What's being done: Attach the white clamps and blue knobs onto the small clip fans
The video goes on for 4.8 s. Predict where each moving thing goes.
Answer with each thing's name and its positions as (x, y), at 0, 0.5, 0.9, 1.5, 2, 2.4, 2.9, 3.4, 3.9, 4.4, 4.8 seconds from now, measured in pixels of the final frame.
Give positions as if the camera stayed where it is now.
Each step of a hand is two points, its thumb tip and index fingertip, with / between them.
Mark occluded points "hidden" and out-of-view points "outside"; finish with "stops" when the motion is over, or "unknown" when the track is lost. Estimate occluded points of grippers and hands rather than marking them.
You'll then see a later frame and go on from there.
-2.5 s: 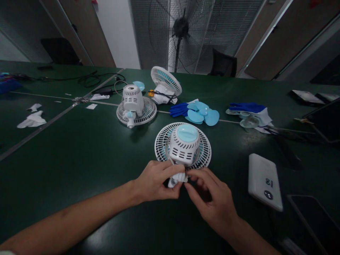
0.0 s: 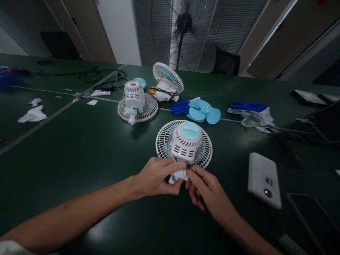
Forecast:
right hand: (188, 175)/(185, 181) (187, 177)/(185, 178) (188, 173)/(185, 181) (187, 182)/(186, 177) (187, 179)/(186, 182) (187, 181)/(185, 178) (187, 179)/(183, 183) (188, 175)/(184, 188) (188, 175)/(184, 190) (190, 175)/(184, 193) (187, 177)/(184, 185)

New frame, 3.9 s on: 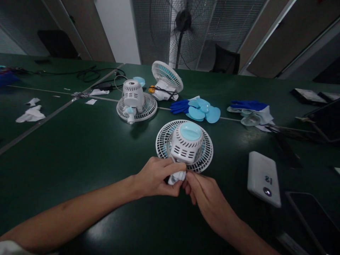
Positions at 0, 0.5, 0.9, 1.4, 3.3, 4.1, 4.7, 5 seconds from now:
small white fan with blue cap: (185, 145) (186, 145) (186, 145) (186, 145) (83, 104) stops
small white fan without cap: (135, 101) (135, 101) (135, 101) (135, 101) (135, 101) (137, 101) (136, 103) (149, 117)
white plastic clamp: (131, 119) (131, 119) (131, 119) (131, 119) (131, 119) (129, 116) (136, 129) (146, 142)
blue screw knob: (129, 110) (129, 110) (129, 110) (129, 110) (129, 110) (127, 108) (148, 126) (157, 142)
right hand: (187, 175)/(183, 189) (189, 174)/(184, 192) (186, 176)/(184, 184) (188, 173)/(184, 190) (186, 188)/(186, 198) (185, 190)/(185, 200) (185, 189)/(183, 198) (190, 179)/(182, 172)

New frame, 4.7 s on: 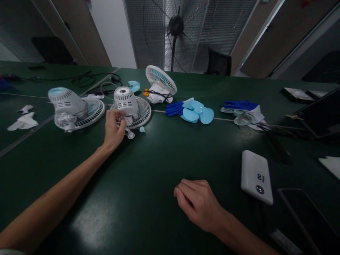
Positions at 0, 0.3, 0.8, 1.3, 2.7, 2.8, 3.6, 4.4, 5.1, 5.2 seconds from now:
small white fan without cap: (129, 108) (143, 121) (186, 154) stops
white plastic clamp: (129, 133) (139, 146) (162, 186) (159, 187) (148, 177) (149, 179) (173, 187) (177, 190) (178, 189) (175, 188)
blue screw knob: (142, 130) (151, 145) hidden hidden (178, 187) (177, 188) (189, 191) (194, 183) (186, 182) (183, 180)
left hand: (124, 119)/(124, 115) (138, 135)/(138, 135) (170, 178)/(172, 171) (163, 189)/(158, 181) (158, 180)/(154, 168) (155, 180)/(156, 167) (163, 204)/(168, 171) (162, 200)/(172, 177) stops
right hand: (178, 191)/(177, 200) (182, 180)/(176, 174) (174, 196)/(171, 192) (176, 197)/(171, 189) (182, 190)/(176, 184) (181, 192)/(175, 185) (190, 190)/(185, 187) (194, 188)/(187, 177) (190, 186)/(183, 176) (189, 186)/(183, 176)

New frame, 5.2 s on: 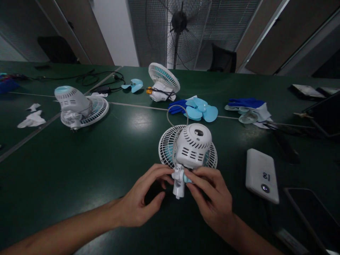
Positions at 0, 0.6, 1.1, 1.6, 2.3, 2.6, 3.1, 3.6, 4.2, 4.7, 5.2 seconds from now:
white plastic clamp: (179, 184) (176, 186) (175, 186) (176, 186) (177, 185) (178, 187) (178, 186) (180, 192) (180, 198) stops
blue screw knob: (187, 178) (181, 180) (178, 178) (180, 179) (182, 178) (183, 179) (183, 178) (184, 182) (185, 187) stops
left hand: (165, 196)/(175, 173) (167, 181)/(169, 172) (166, 177)/(167, 172) (166, 178)/(167, 173) (165, 179)/(167, 172) (166, 179)/(168, 173) (163, 180)/(175, 172) (168, 184)/(173, 182) (171, 187)/(171, 189) (170, 187)/(172, 193) (167, 187)/(169, 195)
right hand: (193, 184)/(187, 173) (188, 186)/(183, 177) (192, 186)/(181, 178) (194, 187)/(183, 178) (191, 184)/(185, 177) (189, 183)/(189, 185) (191, 184)/(187, 177) (193, 185)/(189, 189) (194, 195)/(187, 185) (194, 190)/(189, 189) (192, 190)/(189, 188)

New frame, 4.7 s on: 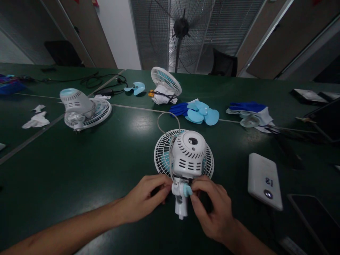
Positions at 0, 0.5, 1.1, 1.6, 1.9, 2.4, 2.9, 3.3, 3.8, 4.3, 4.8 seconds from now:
left hand: (171, 190)/(174, 196) (168, 191)/(170, 198) (166, 192)/(171, 200) (168, 193)/(173, 201) (168, 193)/(172, 202) (167, 193)/(171, 201) (168, 197)/(170, 198) (178, 208)/(185, 187) (184, 202)/(186, 186) (181, 200)/(187, 187) (183, 202)/(188, 189)
right hand: (196, 194)/(190, 193) (193, 194)/(190, 192) (199, 195)/(189, 190) (197, 197)/(193, 196) (196, 196)/(193, 198) (194, 193)/(192, 193) (197, 197)/(190, 190) (195, 199)/(190, 198) (192, 193)/(191, 193) (192, 197)/(191, 190) (197, 201)/(190, 192)

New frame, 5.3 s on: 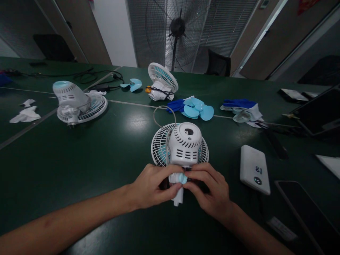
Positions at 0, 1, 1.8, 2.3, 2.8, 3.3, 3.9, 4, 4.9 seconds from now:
right hand: (187, 181)/(187, 177) (186, 183)/(186, 180) (186, 182)/(186, 179) (190, 186)/(185, 179) (187, 180)/(190, 189) (187, 183)/(185, 179) (190, 184)/(185, 178) (187, 184)/(185, 179) (187, 184)/(188, 188)

